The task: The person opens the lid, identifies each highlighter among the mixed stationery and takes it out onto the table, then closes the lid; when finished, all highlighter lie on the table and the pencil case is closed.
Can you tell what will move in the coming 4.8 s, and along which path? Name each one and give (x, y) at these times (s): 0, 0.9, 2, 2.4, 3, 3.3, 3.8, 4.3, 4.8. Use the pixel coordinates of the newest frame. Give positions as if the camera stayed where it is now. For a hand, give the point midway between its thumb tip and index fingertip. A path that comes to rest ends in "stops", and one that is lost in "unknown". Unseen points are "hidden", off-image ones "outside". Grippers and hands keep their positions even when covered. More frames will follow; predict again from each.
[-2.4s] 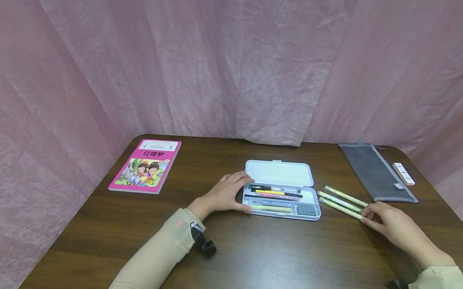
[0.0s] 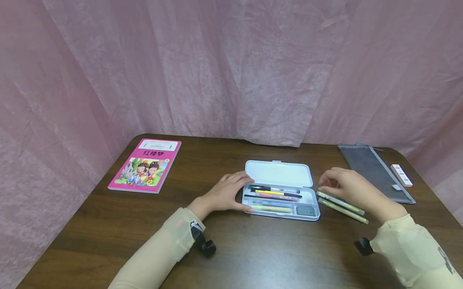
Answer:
pink highlighter: (277, 197) (277, 197) (277, 197) (277, 197) (277, 197) (278, 196) (283, 193) (291, 187) (306, 183)
right hand: (317, 189) (289, 199) (287, 201) (287, 201) (287, 201) (288, 200) (294, 196) (305, 191) (320, 189)

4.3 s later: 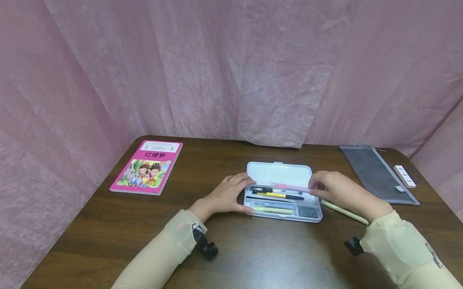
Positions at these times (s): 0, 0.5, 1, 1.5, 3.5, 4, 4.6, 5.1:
pink highlighter: (293, 188) (308, 185) (325, 186) (338, 195) (343, 219) (345, 219) (348, 221) (348, 221)
right hand: (307, 193) (323, 191) (340, 193) (352, 203) (359, 230) (360, 225) (351, 204) (331, 196)

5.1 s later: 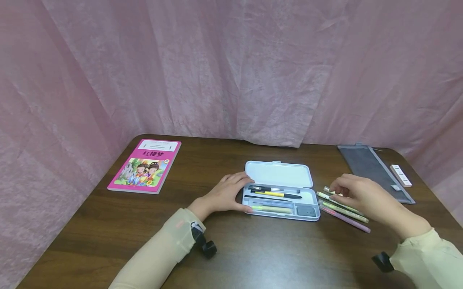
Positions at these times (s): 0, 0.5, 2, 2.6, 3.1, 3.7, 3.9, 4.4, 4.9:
pale yellow highlighter: (271, 209) (271, 209) (271, 209) (270, 210) (270, 211) (272, 210) (274, 208) (280, 202) (291, 197)
right hand: (329, 195) (305, 198) (277, 214) (276, 215) (278, 214) (279, 212) (281, 210) (288, 205) (298, 201)

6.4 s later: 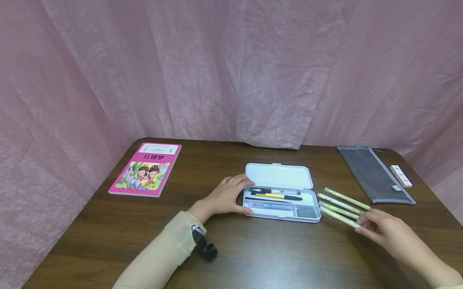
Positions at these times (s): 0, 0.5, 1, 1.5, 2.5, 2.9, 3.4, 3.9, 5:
right hand: (353, 228) (353, 232) (351, 232) (351, 231) (346, 212) (332, 204) (309, 203) (291, 204) (275, 209)

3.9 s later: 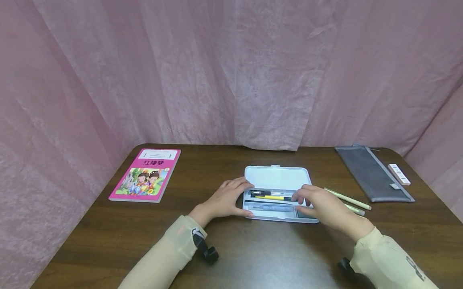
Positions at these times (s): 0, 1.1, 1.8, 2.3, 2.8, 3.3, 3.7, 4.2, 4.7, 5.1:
blue highlighter: (272, 208) (271, 209) (272, 211) (272, 208) (277, 204) (289, 200) (303, 199) (319, 201) (333, 213) (342, 219)
right hand: (291, 205) (275, 211) (275, 212) (277, 208) (283, 205) (295, 203) (309, 202) (327, 205) (341, 218) (350, 226)

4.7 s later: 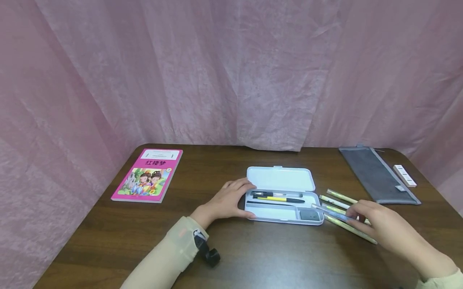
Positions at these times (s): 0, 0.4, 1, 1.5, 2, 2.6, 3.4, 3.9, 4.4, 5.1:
blue highlighter: (336, 215) (345, 221) (349, 230) (349, 231) stops
right hand: (345, 221) (354, 228) (358, 237) (357, 237) (357, 239) (355, 232) (333, 199) (322, 186) (314, 182) (310, 185)

